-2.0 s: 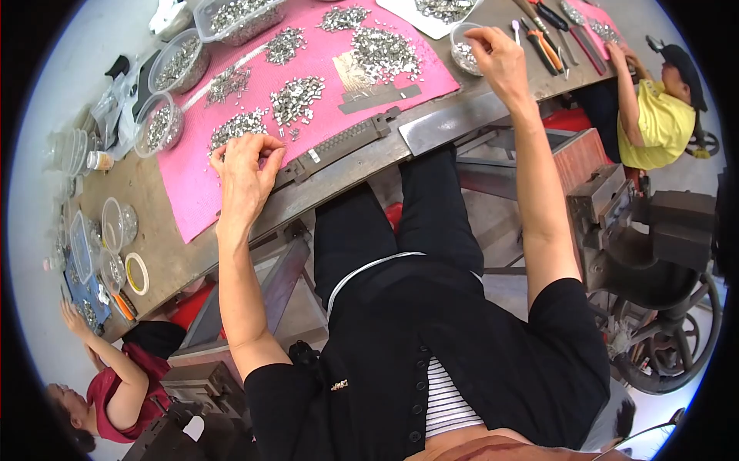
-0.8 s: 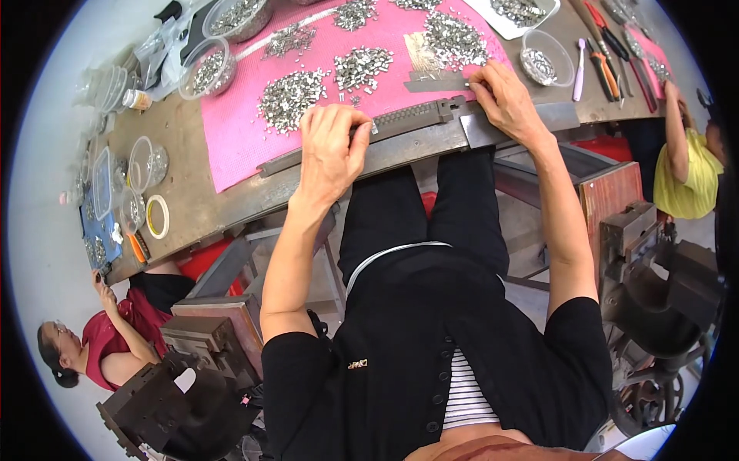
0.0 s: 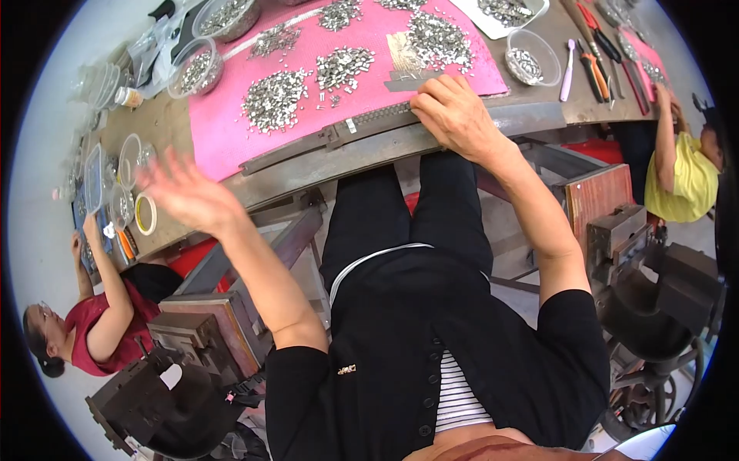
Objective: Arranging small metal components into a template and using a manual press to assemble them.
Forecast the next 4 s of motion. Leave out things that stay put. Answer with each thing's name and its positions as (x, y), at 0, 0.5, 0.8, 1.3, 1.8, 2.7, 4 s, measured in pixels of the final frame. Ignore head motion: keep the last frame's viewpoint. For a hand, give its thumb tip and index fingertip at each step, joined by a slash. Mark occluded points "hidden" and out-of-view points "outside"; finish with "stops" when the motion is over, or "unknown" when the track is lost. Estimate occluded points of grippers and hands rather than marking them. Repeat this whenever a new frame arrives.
left hand: (145, 184)/(144, 163) (302, 214)/(328, 46) (278, 147)/(271, 139) (310, 117)/(295, 66) (318, 121)/(294, 59) (294, 121)/(295, 110) (301, 118)/(300, 113)
right hand: (417, 113)/(419, 107) (425, 265)/(348, 153) (401, 93)/(392, 77) (333, 99)/(334, 90) (336, 95)/(331, 88) (319, 95)/(314, 91) (383, 123)/(374, 116)

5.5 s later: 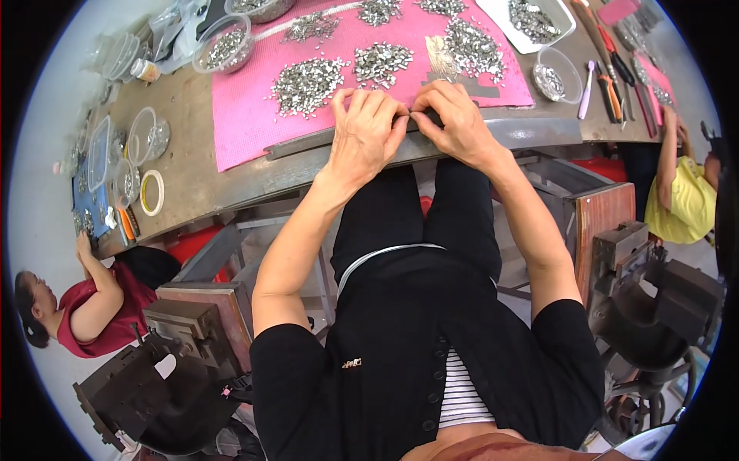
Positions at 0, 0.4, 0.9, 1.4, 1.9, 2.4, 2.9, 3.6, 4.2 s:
left hand: (402, 119)/(401, 114) (381, 117)/(385, 107) (404, 119)/(402, 108) (366, 98)/(351, 70) (331, 109)/(326, 94) (337, 99)/(330, 95) (335, 100)/(331, 99) stops
right hand: (417, 116)/(423, 109) (417, 122)/(419, 113) (433, 112)/(434, 105) (436, 112)/(436, 105) (420, 103)/(418, 97) (344, 87)/(341, 85) (422, 116)/(426, 109) (376, 88)/(370, 83) (348, 73)/(352, 69)

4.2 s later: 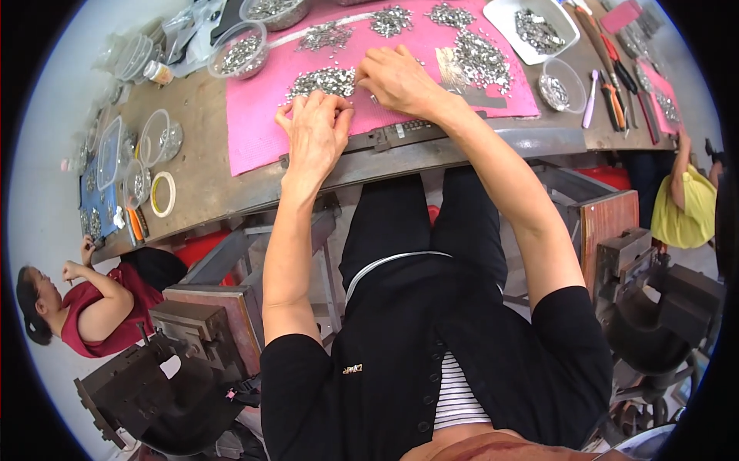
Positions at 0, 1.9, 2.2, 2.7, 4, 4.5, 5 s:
left hand: (349, 113)/(347, 111) (385, 155)/(365, 142) (385, 158)/(368, 148) (388, 115)/(372, 79) (376, 104)/(371, 102) (379, 107)/(373, 101) (380, 113)/(376, 111)
right hand: (362, 83)/(365, 79) (460, 142)/(471, 121) (461, 143)/(474, 124) (423, 95)/(419, 76) (420, 100)/(419, 93) (418, 116)/(422, 111) (436, 98)/(437, 93)

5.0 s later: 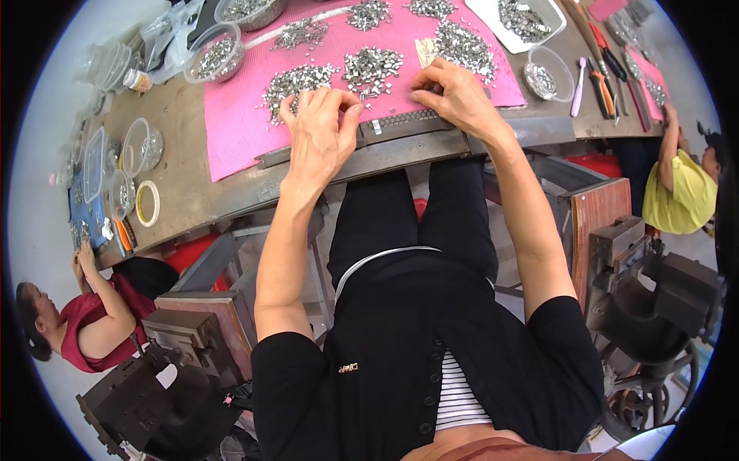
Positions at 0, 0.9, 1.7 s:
left hand: (358, 110)/(354, 107) (352, 110)/(349, 106) (377, 123)/(372, 117)
right hand: (416, 91)/(417, 86) (392, 102)/(389, 95) (392, 106)/(395, 99)

